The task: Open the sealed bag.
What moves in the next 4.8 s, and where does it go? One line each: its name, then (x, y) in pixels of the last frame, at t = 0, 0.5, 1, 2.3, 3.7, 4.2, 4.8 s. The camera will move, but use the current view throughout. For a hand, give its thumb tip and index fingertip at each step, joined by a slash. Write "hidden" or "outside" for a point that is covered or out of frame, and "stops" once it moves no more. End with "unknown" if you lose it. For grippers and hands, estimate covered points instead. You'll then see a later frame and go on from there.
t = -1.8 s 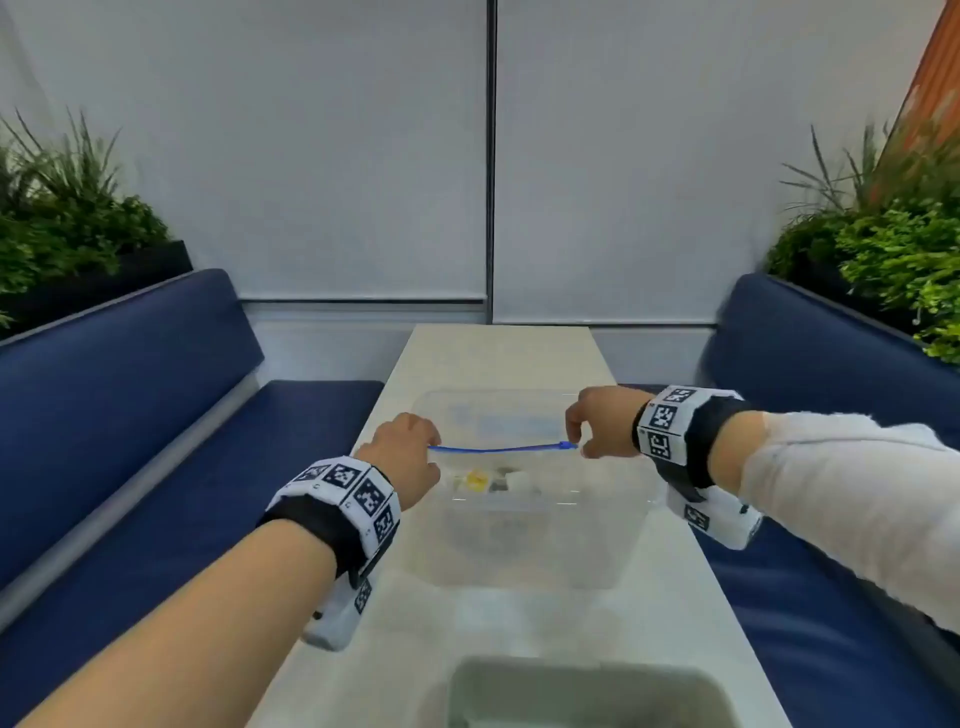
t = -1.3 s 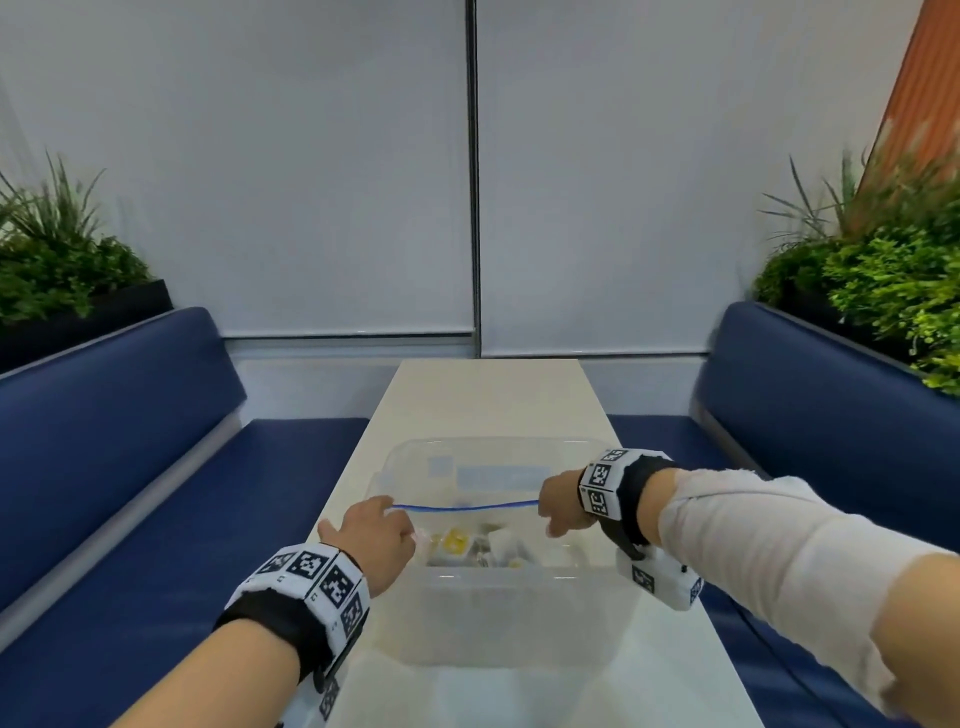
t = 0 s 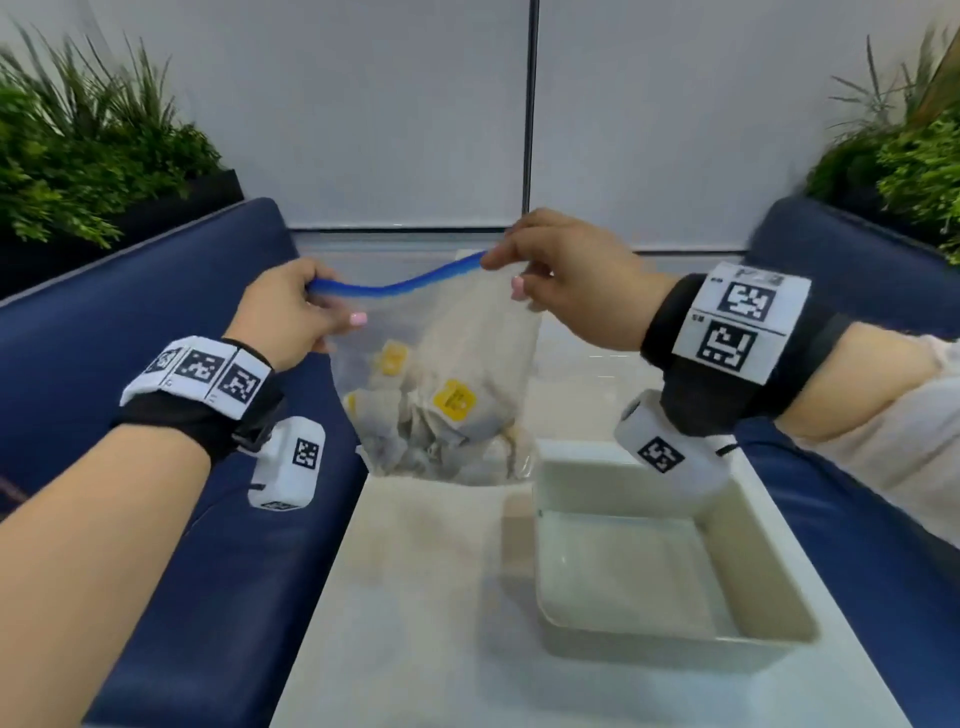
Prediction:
clear zip bag with blue seal: (435, 383) (412, 522) (432, 544) (399, 601) (410, 586) (413, 541) (385, 545)
left hand: (366, 316)/(348, 290) (411, 417)/(393, 410) (399, 522)/(414, 503) (322, 614)/(247, 660) (411, 465)/(418, 486) (378, 435)/(408, 433) (343, 511)/(353, 460)
right hand: (513, 276)/(480, 264) (447, 535)/(430, 539) (478, 528)/(431, 525) (468, 452)/(459, 448) (441, 478)/(432, 472) (459, 471)/(458, 483) (452, 534)/(421, 500)

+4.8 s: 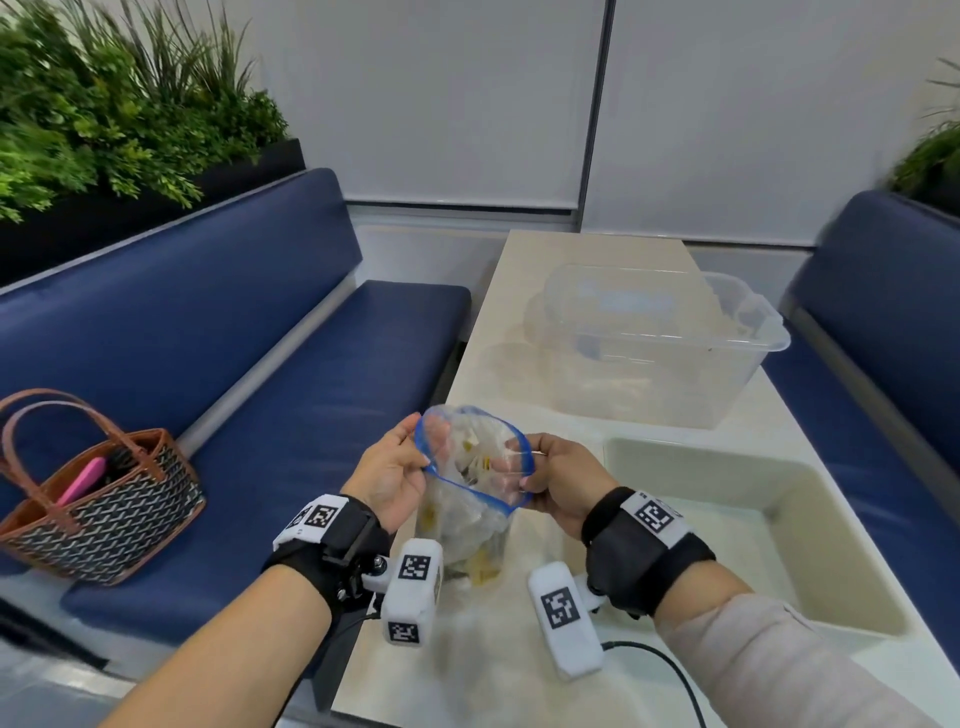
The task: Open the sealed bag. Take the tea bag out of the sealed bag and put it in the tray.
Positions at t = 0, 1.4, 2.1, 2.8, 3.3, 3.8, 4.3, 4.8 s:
clear zip bag with blue seal: (470, 498) (459, 498) (460, 497) (465, 504) (470, 534) (466, 501) (460, 514) (464, 516)
left hand: (428, 464)/(439, 416) (443, 456)/(453, 466) (428, 461)/(400, 420) (418, 429)/(432, 441) (464, 447)/(457, 441) (411, 427)/(454, 441) (384, 468)/(436, 468) (396, 498)/(433, 490)
right hand: (535, 494)/(508, 458) (484, 470)/(504, 478) (516, 465)/(509, 450) (507, 441)/(509, 433) (499, 445)/(495, 465) (487, 436)/(516, 445) (499, 456)/(495, 483) (491, 485)/(519, 474)

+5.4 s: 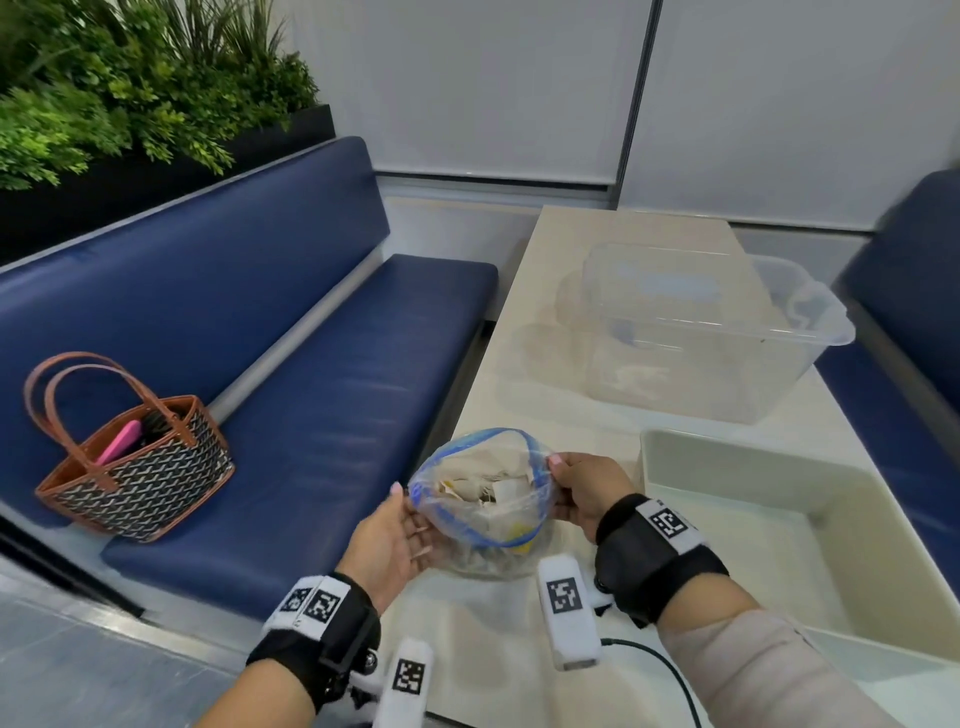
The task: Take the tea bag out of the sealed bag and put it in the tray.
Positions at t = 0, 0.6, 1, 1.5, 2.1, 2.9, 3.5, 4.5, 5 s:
clear zip bag with blue seal: (485, 504) (484, 513) (478, 514) (484, 520) (473, 520) (476, 529) (479, 534) (477, 524) (481, 515)
left hand: (403, 479)/(444, 493) (493, 469)/(492, 422) (467, 444)/(480, 459) (433, 468)/(455, 452) (422, 456)/(430, 453) (467, 466)/(456, 442) (458, 457)/(475, 480) (417, 486)/(446, 493) (411, 481)/(445, 487)
right hand: (550, 463)/(538, 471) (543, 466)/(532, 471) (534, 460)/(520, 469) (530, 460)/(541, 479) (530, 470)/(540, 480) (545, 488)/(504, 483) (505, 460)/(500, 480) (515, 475)/(518, 492) (511, 458)/(516, 477)

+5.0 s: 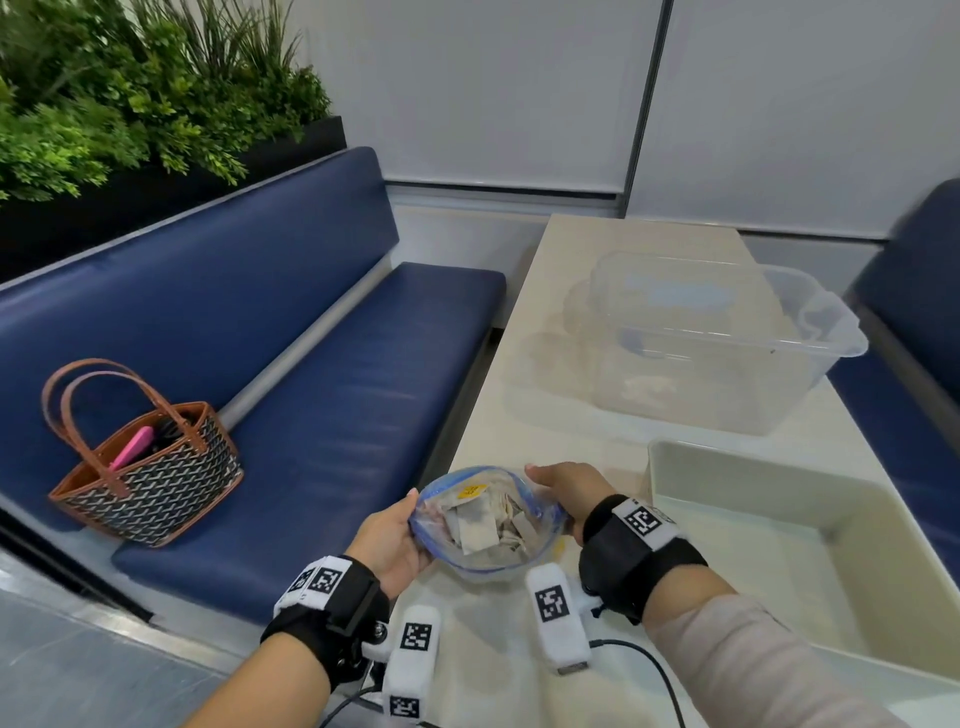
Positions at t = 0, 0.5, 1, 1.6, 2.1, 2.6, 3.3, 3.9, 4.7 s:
clear zip bag with blue seal: (487, 525) (484, 505) (497, 517) (487, 520) (491, 517) (500, 513) stops
tea bag with yellow tag: (477, 527) (477, 527) (477, 527) (484, 500) (487, 482) (483, 456) (477, 421) (582, 439) (698, 471)
left hand: (417, 491)/(451, 497) (411, 488)/(441, 488) (471, 529)/(465, 522) (461, 499)/(435, 454) (462, 510)/(457, 454) (490, 435)/(480, 446) (472, 401)/(471, 412) (546, 410)/(560, 417) (667, 554)/(661, 504)
right hand: (518, 468)/(523, 487) (547, 492)/(538, 495) (530, 510)/(560, 501) (520, 494)/(502, 469) (508, 457)/(498, 466) (498, 430)/(493, 432) (509, 440)/(509, 441) (561, 414)/(571, 416) (684, 470)/(682, 471)

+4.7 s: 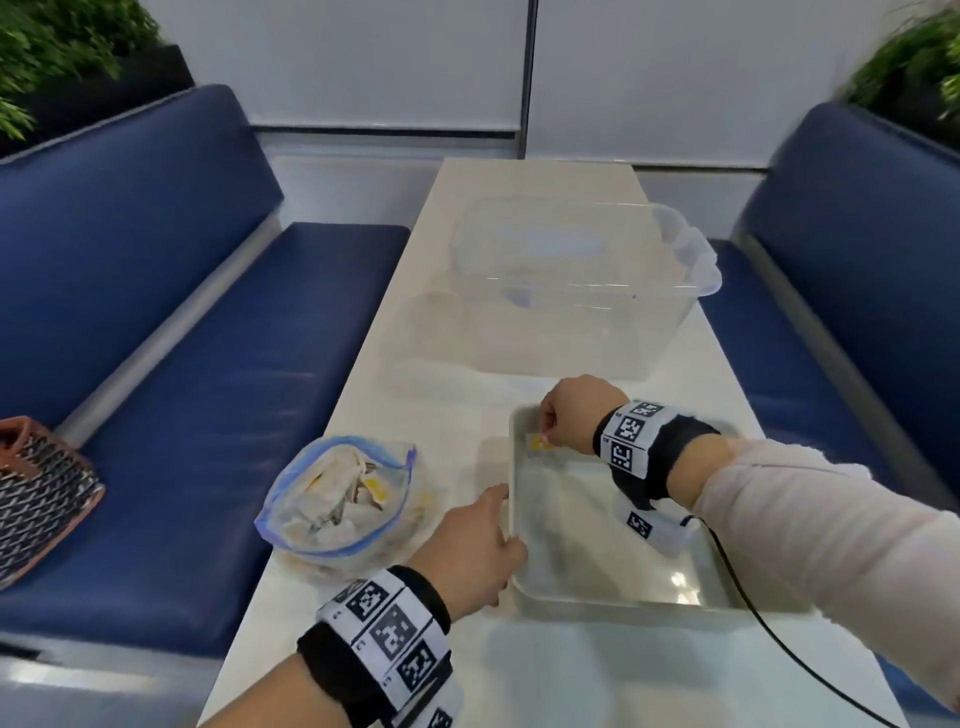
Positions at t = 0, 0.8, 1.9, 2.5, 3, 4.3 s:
clear zip bag with blue seal: (342, 507) (342, 507) (342, 507) (337, 523) (366, 509) (379, 506)
tea bag with yellow tag: (537, 444) (535, 454) hidden hidden (496, 468) hidden
tea bag with yellow tag: hidden hidden hidden hidden (400, 426) (534, 460)
left hand: (518, 533)/(518, 477) (517, 528)/(525, 474) (307, 464)/(328, 462) (330, 484)/(345, 459) (378, 391)/(406, 376) (370, 463)/(375, 434)
right hand: (547, 434)/(546, 435) (556, 433)/(548, 421) (385, 424)/(386, 428) (377, 472)/(390, 468) (418, 406)/(398, 409) (550, 443)/(537, 451)

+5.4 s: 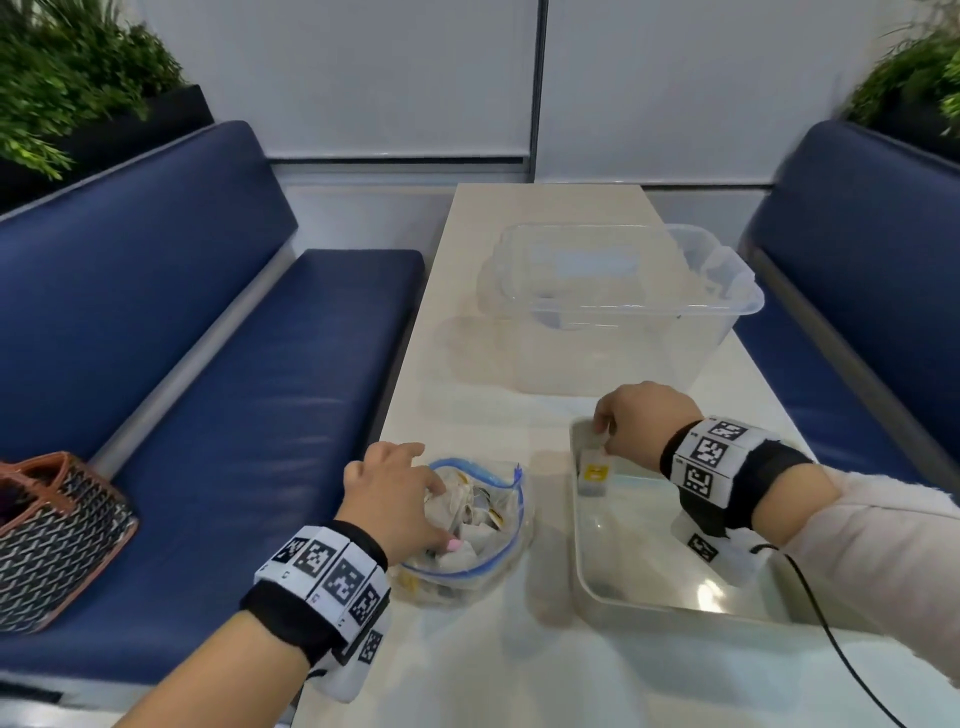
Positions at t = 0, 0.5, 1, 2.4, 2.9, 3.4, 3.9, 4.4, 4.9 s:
clear zip bag with blue seal: (462, 533) (462, 533) (462, 533) (478, 535) (474, 534) (465, 512) (465, 512) (465, 512) (466, 540)
tea bag with yellow tag: hidden (437, 515) (451, 454) (593, 478) (595, 477) (597, 476) (597, 476) (597, 476) hidden
left hand: (463, 536)/(450, 485) (441, 484)/(439, 498) (436, 431)/(442, 446) (510, 491)/(507, 471) (501, 489)/(497, 470) (600, 581)/(629, 558) (609, 599)/(627, 589) (448, 482)/(452, 473) (445, 502)/(449, 485)
right hand: (605, 438)/(592, 428) (518, 458)/(518, 451) (479, 439)/(456, 429) (615, 466)/(601, 465) (617, 476)/(618, 462) (641, 512)/(597, 509) (625, 507)/(586, 496) (552, 443)/(550, 436) (483, 497)/(468, 498)

